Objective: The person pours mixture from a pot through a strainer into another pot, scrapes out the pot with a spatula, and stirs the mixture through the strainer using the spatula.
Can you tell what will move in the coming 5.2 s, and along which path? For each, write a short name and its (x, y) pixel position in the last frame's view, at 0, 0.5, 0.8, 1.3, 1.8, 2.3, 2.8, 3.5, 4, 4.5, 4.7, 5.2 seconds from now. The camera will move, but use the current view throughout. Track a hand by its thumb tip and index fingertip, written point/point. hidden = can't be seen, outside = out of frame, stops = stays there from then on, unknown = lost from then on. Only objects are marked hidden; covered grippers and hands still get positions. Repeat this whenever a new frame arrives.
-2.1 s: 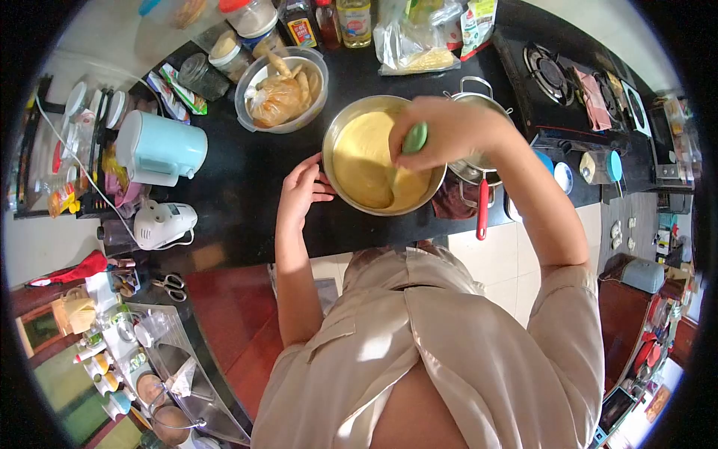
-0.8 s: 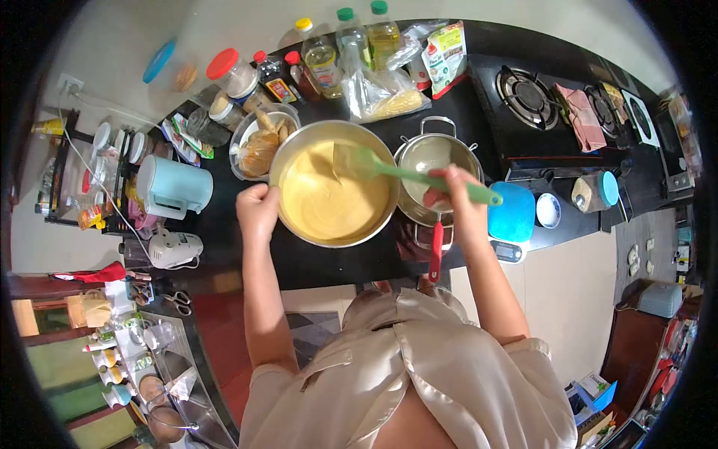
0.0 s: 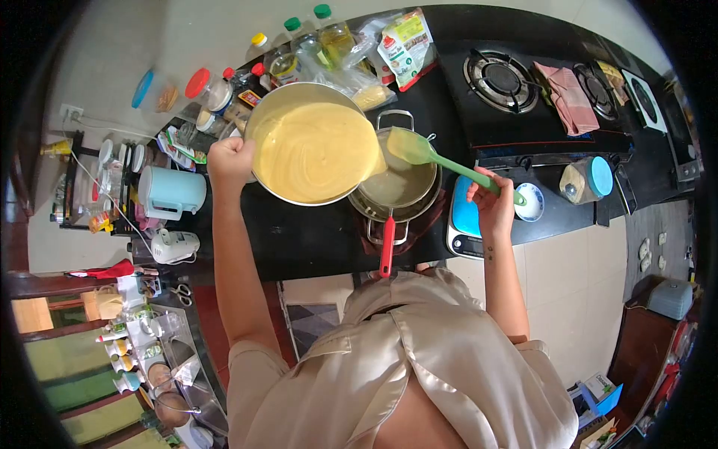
steel mixing pot: (310, 144) (315, 138) (314, 136) (312, 130) (314, 124) (315, 122) (316, 118) (319, 113) stops
green silicone spatula: (451, 165) (448, 181) (442, 181) (438, 183) (434, 185) stops
left hand: (247, 142)/(240, 160) (250, 133)/(241, 151) (251, 129)/(240, 147) (249, 121)/(239, 139) (251, 114)/(242, 133) (253, 108)/(243, 130) (251, 102)/(242, 125) (252, 103)/(247, 124) (258, 103)/(255, 95) (258, 107)/(250, 128) (258, 107)/(249, 127) (257, 112)/(254, 137)
right hand: (499, 177)/(476, 169) (486, 190)/(473, 185) (477, 192)/(468, 191) (474, 212)/(472, 201) (458, 207)/(460, 197) stops

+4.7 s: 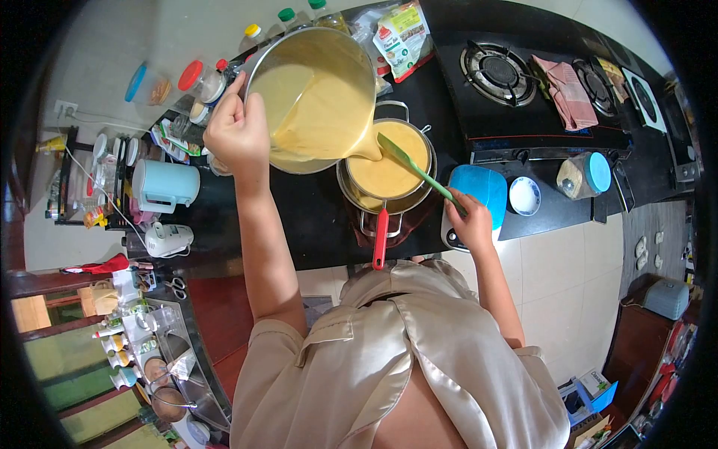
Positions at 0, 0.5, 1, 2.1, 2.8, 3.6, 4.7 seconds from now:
steel mixing pot: (311, 101) (311, 99) (315, 94) (319, 85) (316, 79) (330, 102) (347, 107)
green silicone spatula: (423, 175) (423, 175) (423, 174) (423, 174) (425, 169) (367, 54) (402, 71)
left hand: (248, 98)/(239, 118) (247, 102)/(243, 127) (250, 102)/(245, 128) (273, 121)/(270, 137) (255, 114)/(247, 143) (277, 95)/(273, 80) (308, 97)/(306, 105)
right hand: (449, 202)/(450, 190) (449, 202)/(450, 189) (449, 202)/(449, 189) (449, 203)/(450, 190) (454, 199)/(455, 186) (406, 78)/(375, 53) (436, 107)/(406, 67)

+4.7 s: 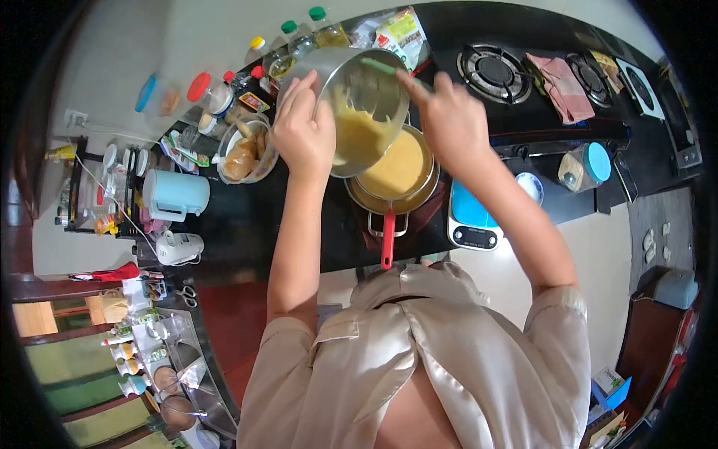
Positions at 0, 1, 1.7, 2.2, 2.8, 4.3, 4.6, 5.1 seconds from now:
steel mixing pot: (350, 110) (356, 106) (354, 112) (364, 107) (363, 103) (350, 113) stops
green silicone spatula: (398, 74) (364, 109) (386, 111) (374, 152) (379, 181) (410, 136) (416, 160) (427, 134)
left hand: (313, 101)/(312, 109) (303, 102)/(308, 80) (315, 103)/(308, 116) (328, 111)/(326, 121) (330, 109)/(327, 118) (331, 121)/(329, 132) (332, 122)/(328, 131) (326, 127)/(322, 138)
right hand: (432, 106)/(402, 70) (397, 110)/(398, 106) (418, 120)/(419, 115) (394, 182)/(392, 162) (407, 222)/(404, 197) (439, 166)/(428, 142) (444, 191)/(440, 171) (451, 166)/(449, 146)

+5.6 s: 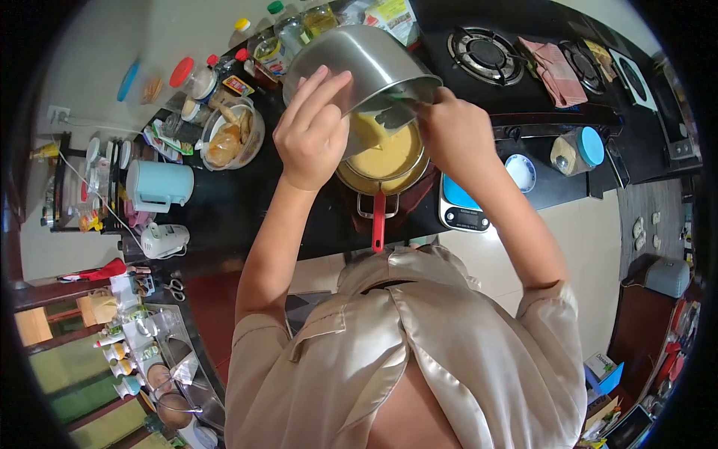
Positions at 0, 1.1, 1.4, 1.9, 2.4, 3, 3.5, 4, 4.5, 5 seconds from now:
steel mixing pot: (360, 86) (331, 88) (328, 94) (334, 86) (331, 91) (323, 87) (337, 84) (334, 81) (342, 71) (357, 67)
green silicone spatula: (411, 103) (431, 149) (443, 136) (420, 155) (433, 139) (434, 145) (421, 153) (435, 142) (416, 156) (410, 152)
left hand: (333, 105)/(324, 121) (299, 100)/(295, 113) (281, 95)/(275, 110) (285, 89)/(279, 108) (282, 93)/(277, 107) (272, 88)/(267, 102) (284, 85)/(273, 101) (277, 83)/(268, 97) (295, 79)/(289, 96) (303, 78)/(300, 93)
right hand: (426, 120)/(418, 109) (473, 165)/(463, 149) (482, 158)/(475, 147) (459, 170)/(450, 159) (465, 155)/(459, 144) (473, 167)/(467, 158) (461, 168)/(452, 160) (469, 162)/(462, 155) (460, 172)/(453, 164) (454, 165)/(445, 160)

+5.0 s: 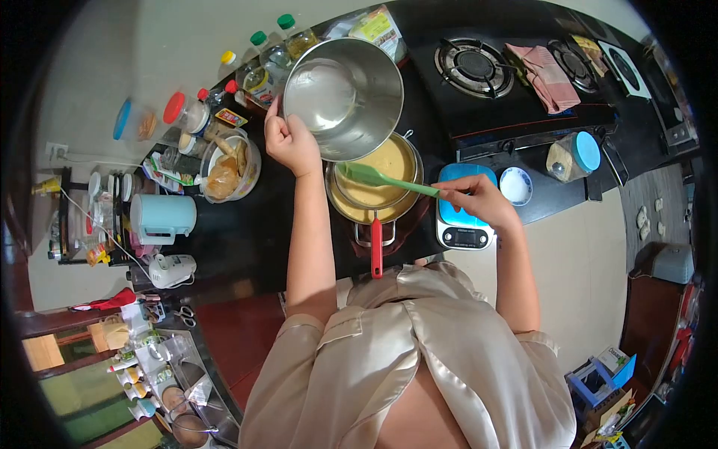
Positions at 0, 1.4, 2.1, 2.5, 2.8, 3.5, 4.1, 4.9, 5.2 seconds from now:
steel mixing pot: (342, 99) (296, 140) (282, 211) stops
green silicone spatula: (401, 183) (397, 177) (419, 161) (386, 172) (388, 173) (421, 165) (402, 169) (388, 181) (383, 177)
left hand: (289, 115)/(288, 132) (243, 125)/(238, 135) (251, 235)/(248, 242) (250, 256)/(267, 265) (366, 253)/(375, 251) (368, 229)/(386, 240) (370, 228)/(384, 240) (359, 228)/(372, 241) (356, 237)/(369, 248)
right hand: (445, 193)/(436, 187) (443, 181)/(435, 169) (467, 176)/(459, 161) (409, 168)/(410, 157) (382, 172)/(390, 170) (433, 152)/(427, 161) (409, 167)/(411, 168) (402, 185)/(402, 185) (389, 180)/(389, 180)

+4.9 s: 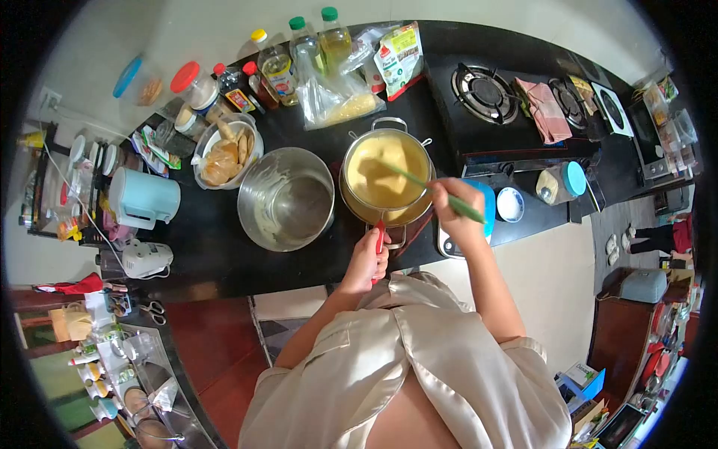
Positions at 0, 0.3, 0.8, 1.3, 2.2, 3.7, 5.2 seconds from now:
green silicone spatula: (422, 183) (421, 178) (441, 200) (436, 181) (438, 191) (433, 182) (429, 198)
right hand: (436, 188)/(434, 188) (427, 181)/(426, 181) (450, 195)/(445, 194) (438, 185)/(436, 182) (441, 195)/(440, 191) (438, 185)/(438, 186) (436, 196)/(435, 195)

